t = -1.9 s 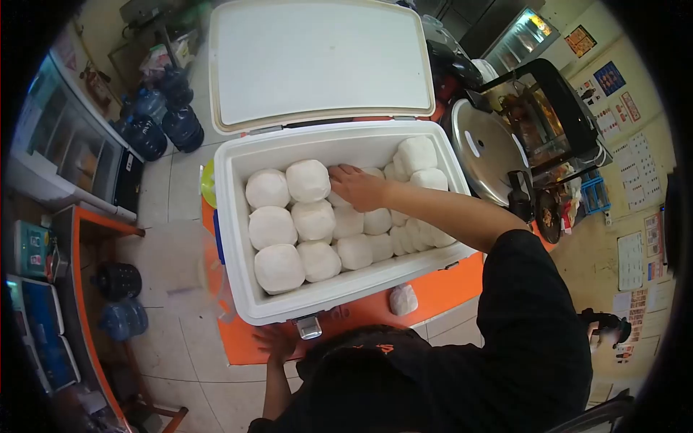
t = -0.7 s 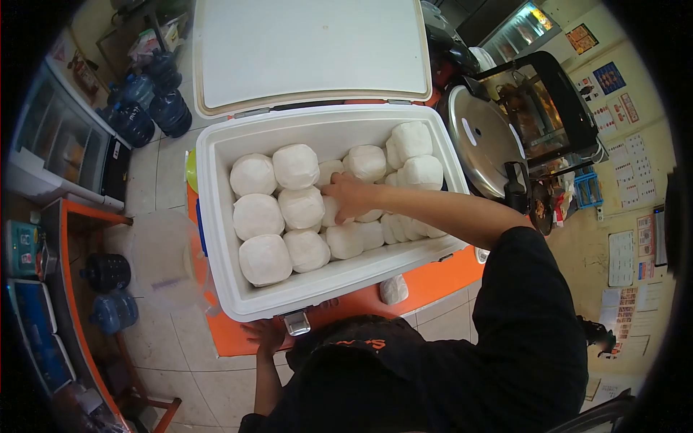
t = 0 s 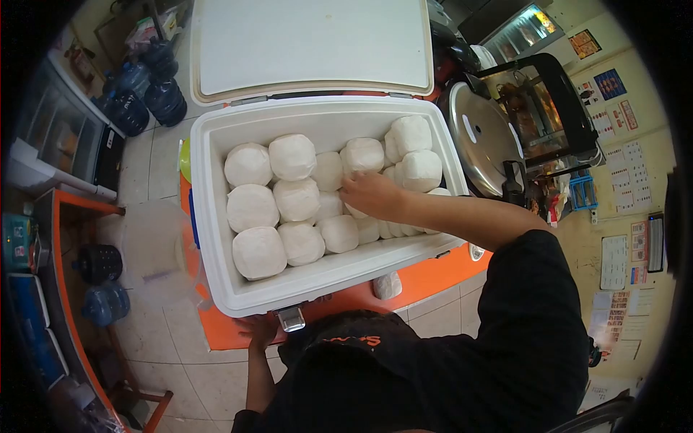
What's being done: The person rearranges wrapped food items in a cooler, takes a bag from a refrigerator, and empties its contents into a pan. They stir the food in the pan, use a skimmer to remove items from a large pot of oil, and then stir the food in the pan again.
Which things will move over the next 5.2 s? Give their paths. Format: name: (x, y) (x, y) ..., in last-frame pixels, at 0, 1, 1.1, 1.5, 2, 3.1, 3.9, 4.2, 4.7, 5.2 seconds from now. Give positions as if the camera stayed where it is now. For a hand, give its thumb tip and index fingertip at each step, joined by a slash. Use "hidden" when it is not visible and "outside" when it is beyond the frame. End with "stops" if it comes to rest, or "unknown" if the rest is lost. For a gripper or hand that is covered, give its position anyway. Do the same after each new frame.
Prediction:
white paper-wrapped rice ball: (339, 233) (363, 231) (362, 231) (367, 233) (367, 233) (367, 233) hidden hidden hidden hidden
white paper-wrapped rice ball: hidden (331, 236) (331, 236) (331, 236) (331, 236) (331, 236) (373, 228) (373, 228) (365, 228) (363, 229)
left hand: (270, 319)/(248, 306) (280, 318)/(264, 311) (280, 315)/(266, 311) (282, 318)/(270, 308) (284, 320)/(264, 309) (267, 316)/(251, 304) (273, 318)/(247, 303) (266, 317)/(252, 305) (273, 318)/(262, 312) (274, 316)/(254, 304)
right hand: (360, 201)/(355, 196) (360, 230)/(357, 230) (359, 232)/(358, 231) (353, 221)/(352, 221) (361, 223)/(361, 221) (343, 252)/(318, 223) (379, 231)/(363, 213) (365, 229)/(356, 226) (365, 238)/(368, 235) (366, 234)/(362, 237)

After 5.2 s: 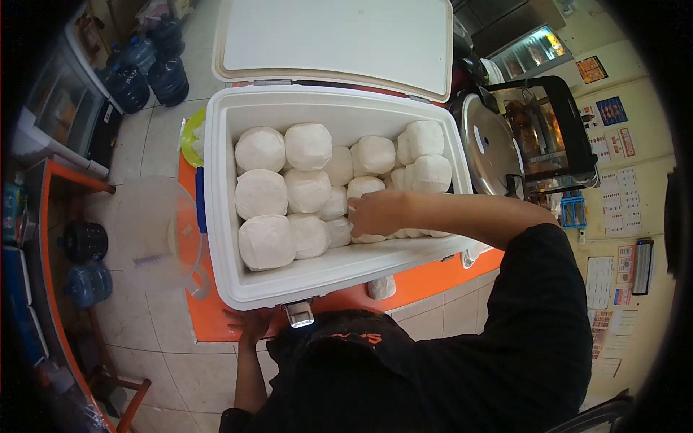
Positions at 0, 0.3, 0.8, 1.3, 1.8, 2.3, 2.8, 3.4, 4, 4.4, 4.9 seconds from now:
white paper-wrapped rice ball: (370, 227) (371, 228) (386, 224) stops
white paper-wrapped rice ball: (340, 166) (340, 166) (340, 166) (339, 169) (340, 169) (353, 174) (375, 193) (382, 184) hidden hidden hidden
white paper-wrapped rice ball: (337, 202) (337, 202) (337, 202) (337, 202) (337, 202) (337, 202) (337, 202) (336, 207) (353, 193) (382, 186) (381, 186)
left hand: (265, 310)/(246, 296) (271, 314)/(250, 302) (267, 313)/(251, 306) (266, 310)/(247, 294) (260, 310)/(243, 298) (259, 313)/(247, 299) (257, 311)/(244, 299) (267, 312)/(255, 297) (269, 313)/(253, 300) (273, 315)/(266, 305) (271, 313)/(255, 300)
right hand: (373, 232)/(368, 235) (373, 237)/(370, 235) (366, 213)/(365, 213) (344, 173)/(327, 156) (349, 179)/(330, 163) (371, 181)/(347, 162) (387, 189)/(374, 177) (336, 223)/(329, 193) (362, 209)/(351, 182) (388, 220)/(381, 208) (347, 180)/(342, 170)

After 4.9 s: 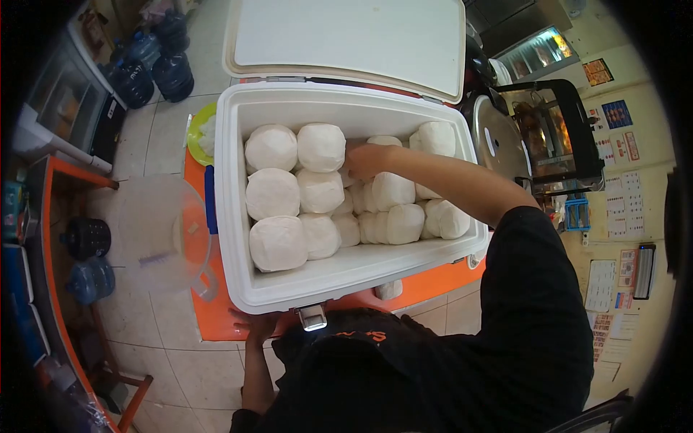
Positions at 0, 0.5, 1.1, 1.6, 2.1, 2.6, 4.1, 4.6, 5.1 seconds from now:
white paper-wrapped rice ball: (351, 172) (355, 174) (391, 151) stops
white paper-wrapped rice ball: (345, 202) (345, 202) (345, 202) (349, 200) (352, 200) (362, 192) (407, 179) stops
white paper-wrapped rice ball: (346, 229) (346, 229) (346, 229) (346, 229) (346, 229) (346, 229) (346, 229) (349, 234) (380, 217)
left hand: (278, 312)/(261, 299) (274, 309)/(268, 305) (282, 314)/(266, 305) (277, 314)/(272, 307) (279, 310)/(257, 291) (267, 310)/(245, 297) (281, 314)/(267, 301) (269, 310)/(250, 298) (266, 308)/(254, 292)
right hand: (358, 180)/(352, 169) (360, 178)/(347, 168) (398, 143)/(392, 140) (356, 206)/(353, 197) (346, 216)/(332, 204) (352, 198)/(351, 182) (374, 221)/(364, 214) (347, 238)/(343, 224) (392, 225)/(394, 203)

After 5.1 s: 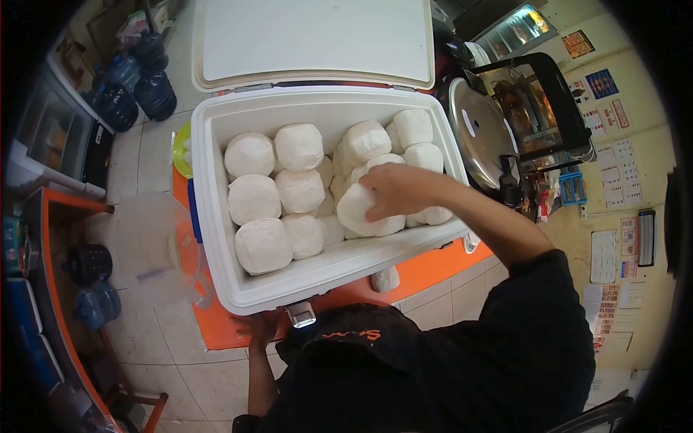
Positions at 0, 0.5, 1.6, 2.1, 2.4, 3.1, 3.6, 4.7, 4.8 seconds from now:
white paper-wrapped rice ball: (361, 210) (396, 213) (389, 214) stops
white paper-wrapped rice ball: (326, 202) (326, 202) hidden hidden (335, 182) (456, 242) (423, 201) (382, 135) (382, 135)
left hand: (266, 313)/(253, 297) (259, 310)/(241, 299) (285, 307)/(244, 299) unknown
right hand: (372, 215)/(373, 194) (404, 205)/(399, 199) (311, 180)/(315, 173) (317, 185)/(323, 177) (323, 182)/(335, 176) (491, 235)/(456, 207) (478, 242)/(475, 199) (487, 220)/(487, 203) (486, 221)/(486, 204)

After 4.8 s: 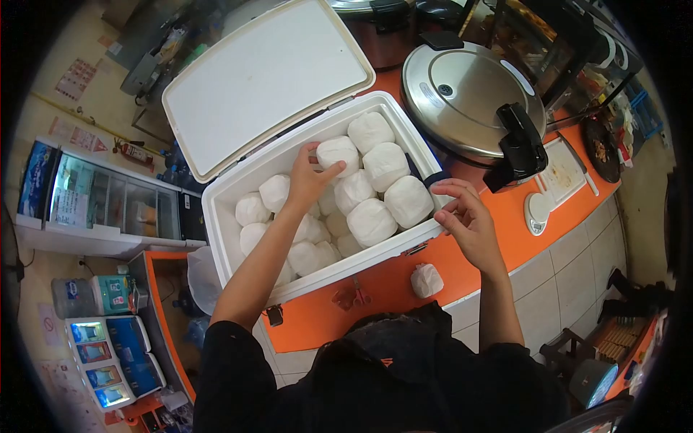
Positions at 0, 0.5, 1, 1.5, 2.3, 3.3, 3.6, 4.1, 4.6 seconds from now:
white paper-wrapped rice ball: (349, 246) (349, 246) (349, 246) (344, 240) (337, 231) (347, 193) (349, 180) stops
left hand: (344, 165)/(319, 147) (320, 180)/(308, 160) (256, 288)/(250, 273) (253, 291)/(246, 273) (256, 286)/(248, 271) (260, 281)/(253, 266) (259, 281)/(253, 268) (250, 288)/(243, 273) (252, 287)/(245, 273)
right hand: (437, 216)/(436, 194) (427, 219)/(425, 197) (342, 246)/(336, 239) (362, 251)/(355, 247) (332, 240)/(335, 225) (349, 200)/(326, 190) (315, 229)/(311, 222) (347, 233)/(341, 223) (342, 234)/(336, 223)

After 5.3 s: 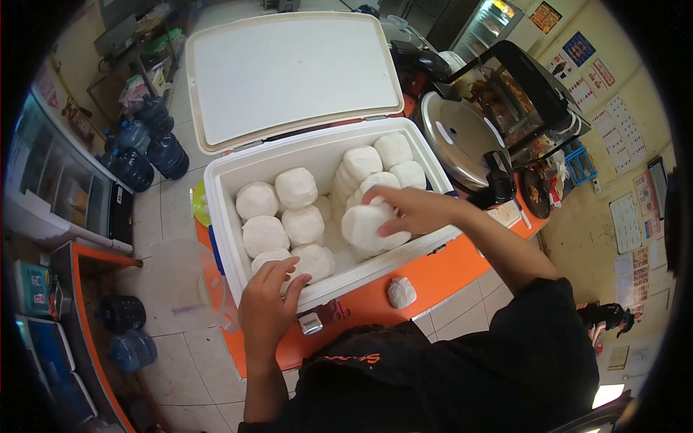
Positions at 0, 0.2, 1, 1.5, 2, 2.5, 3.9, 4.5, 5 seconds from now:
white paper-wrapped rice ball: (370, 225) (403, 223) (393, 224) (388, 233) stops
white paper-wrapped rice ball: (323, 208) (323, 208) (323, 208) (323, 208) hidden hidden (358, 247) (473, 277) (445, 272)
left hand: (306, 278)/(296, 262) (312, 274)/(303, 255) (405, 236)/(383, 216) (277, 263)/(271, 244) (294, 285)/(284, 267) (292, 286)/(284, 269) (308, 278)/(300, 256) (336, 232)/(336, 214) (334, 242)/(330, 224)
right hand: (383, 232)/(368, 205) (416, 212)/(408, 206) (417, 237)/(413, 209) (375, 219)/(373, 215) (334, 223)/(328, 219) (332, 226)/(327, 220) (370, 240)/(366, 233) (485, 278)/(465, 266) (445, 275)/(445, 261)

